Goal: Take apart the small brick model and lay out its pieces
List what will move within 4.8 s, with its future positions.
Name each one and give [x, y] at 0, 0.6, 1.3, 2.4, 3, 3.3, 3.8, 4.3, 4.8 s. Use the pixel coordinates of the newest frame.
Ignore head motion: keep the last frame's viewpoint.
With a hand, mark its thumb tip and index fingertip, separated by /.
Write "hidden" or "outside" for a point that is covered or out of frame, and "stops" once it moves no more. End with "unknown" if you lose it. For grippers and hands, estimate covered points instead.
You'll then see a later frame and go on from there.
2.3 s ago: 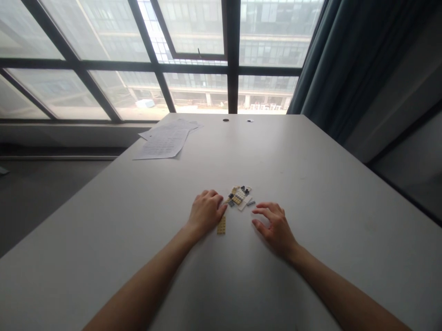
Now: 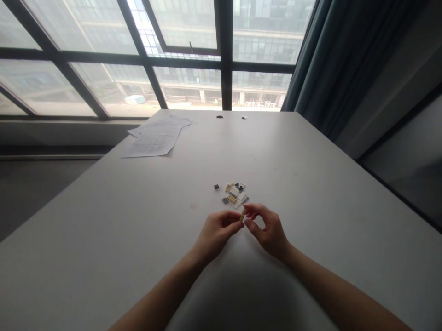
thin tan strip: [243, 215] [241, 220] [222, 222] stops
narrow gray brick: hidden hidden hidden hidden hidden hidden [235, 192] [247, 221] [241, 225]
left hand: [246, 224]/[246, 221] [230, 220]/[231, 207] [216, 232]/[218, 212] [217, 233]/[218, 208] [215, 229]/[215, 209] [215, 228]/[215, 210] [214, 228]/[215, 210] [240, 231]/[244, 218] [238, 229]/[241, 225]
right hand: [247, 220]/[244, 207] [244, 228]/[241, 208] [224, 231]/[222, 210] [226, 225]/[224, 207] [232, 201]/[234, 198] [240, 195]/[229, 189] [239, 195]/[230, 190] [252, 223]/[242, 218] [247, 221]/[241, 229]

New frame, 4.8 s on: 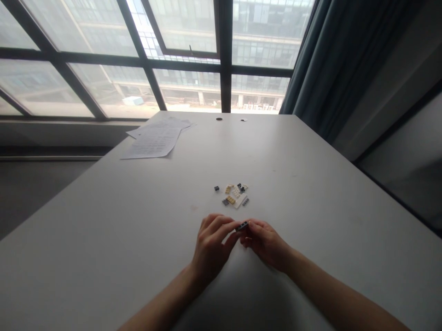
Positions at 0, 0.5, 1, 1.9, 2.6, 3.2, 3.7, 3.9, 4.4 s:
narrow gray brick: [242, 226] [242, 233] [253, 219] [252, 217] [252, 218] [252, 219] [250, 222] stops
medium tan plate: [231, 200] [231, 200] [231, 200] [238, 197] [251, 210] [248, 217] [246, 221] stops
left hand: [239, 231]/[242, 227] [239, 234]/[241, 233] [223, 219]/[222, 211] [240, 200]/[241, 195] [246, 209]/[248, 209] [243, 221]/[247, 221] [244, 225]/[249, 217] [244, 225]/[249, 217] [222, 201]/[220, 195]
right hand: [248, 222]/[242, 230] [243, 235]/[238, 234] [256, 224]/[253, 216] [252, 222]/[250, 209] [258, 215]/[254, 209] [254, 225]/[251, 212] [252, 227]/[247, 217] [252, 227]/[247, 217] [246, 228]/[246, 213]

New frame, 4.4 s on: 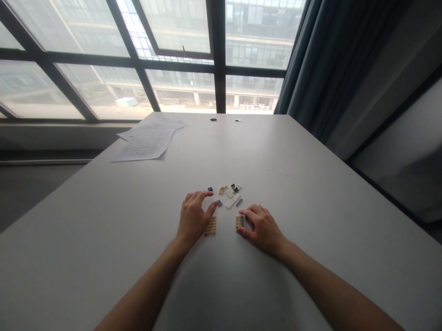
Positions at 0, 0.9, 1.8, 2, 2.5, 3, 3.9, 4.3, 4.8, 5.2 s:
narrow gray brick: [242, 222] [243, 221] [243, 222] [242, 224] [230, 225] stops
medium tan plate: [238, 222] [239, 221] [240, 222] [239, 224] [226, 225] stops
small black piece: [210, 188] [210, 188] [210, 188] [210, 188] [210, 188] [210, 188] [210, 188] [210, 188] [207, 181] [204, 175]
left hand: [215, 202]/[213, 196] [221, 204]/[219, 201] [211, 200]/[209, 191] [213, 230]/[214, 210] [215, 235]/[216, 218] [212, 238]/[214, 213] [208, 235]/[210, 219] [209, 230]/[209, 209] [222, 190]/[218, 192] [227, 187]/[221, 189]
right hand: [240, 229]/[240, 214] [241, 228]/[239, 217] [241, 228]/[240, 218] [240, 231]/[238, 220] [227, 233]/[226, 221] [225, 235]/[224, 214] [213, 236]/[213, 220] [226, 229]/[224, 210] [243, 218]/[240, 208] [243, 218]/[240, 208]

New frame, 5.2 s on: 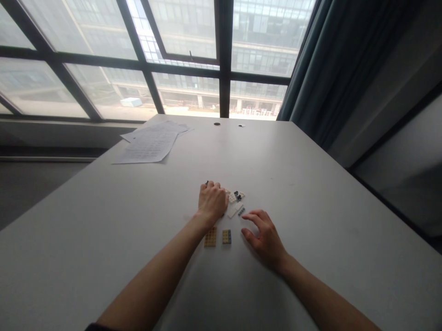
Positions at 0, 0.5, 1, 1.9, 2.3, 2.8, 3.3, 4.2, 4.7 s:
small tan plate: hidden hidden [229, 230] [232, 241] [222, 258] [214, 262] [212, 261] hidden hidden
left hand: [230, 195]/[223, 196] [223, 197]/[222, 200] [228, 227]/[228, 224] [230, 237]/[230, 235] [213, 265]/[224, 254] [203, 266]/[210, 265] [208, 272]/[215, 272] [206, 268]/[213, 269] [208, 268]/[213, 269]
right hand: [246, 229]/[243, 219] [247, 226]/[243, 217] [235, 247]/[233, 231] [233, 246]/[234, 233] [223, 263]/[224, 257] [218, 275]/[216, 258] [242, 216]/[240, 212] [229, 188]/[223, 187] [249, 241]/[244, 243]

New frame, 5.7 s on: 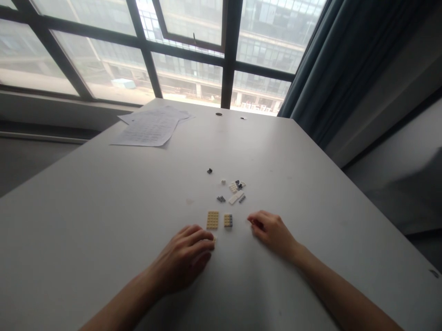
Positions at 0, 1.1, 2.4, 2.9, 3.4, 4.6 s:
gray angular piece: [221, 199] [221, 199] [221, 199] [221, 199] [218, 198] [246, 238]
left hand: [207, 253]/[215, 251] [206, 250]/[217, 250] [207, 251]/[220, 246] [202, 237]/[210, 234] [202, 236]/[209, 233] [241, 240]/[248, 230]
right hand: [255, 225]/[247, 222] [254, 233]/[246, 229] [222, 243]/[218, 236] [244, 213]/[241, 210] [223, 200]/[215, 201] [250, 236]/[241, 232]

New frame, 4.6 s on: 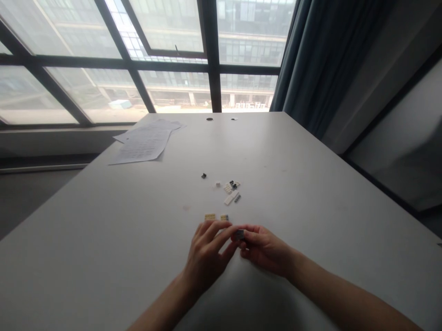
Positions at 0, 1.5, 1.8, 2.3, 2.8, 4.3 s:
gray angular piece: [239, 235] [244, 235] [245, 234] [243, 218] [238, 217] [237, 218]
left hand: [236, 238]/[241, 228] [232, 242]/[235, 239] [218, 229]/[220, 225] [209, 223]/[211, 218] [209, 222]/[210, 216] [236, 238]/[237, 223]
right hand: [242, 234]/[235, 231] [245, 240]/[240, 236] [245, 238]/[240, 235] [243, 222]/[238, 216] [238, 222]/[231, 213] [241, 222]/[237, 217]

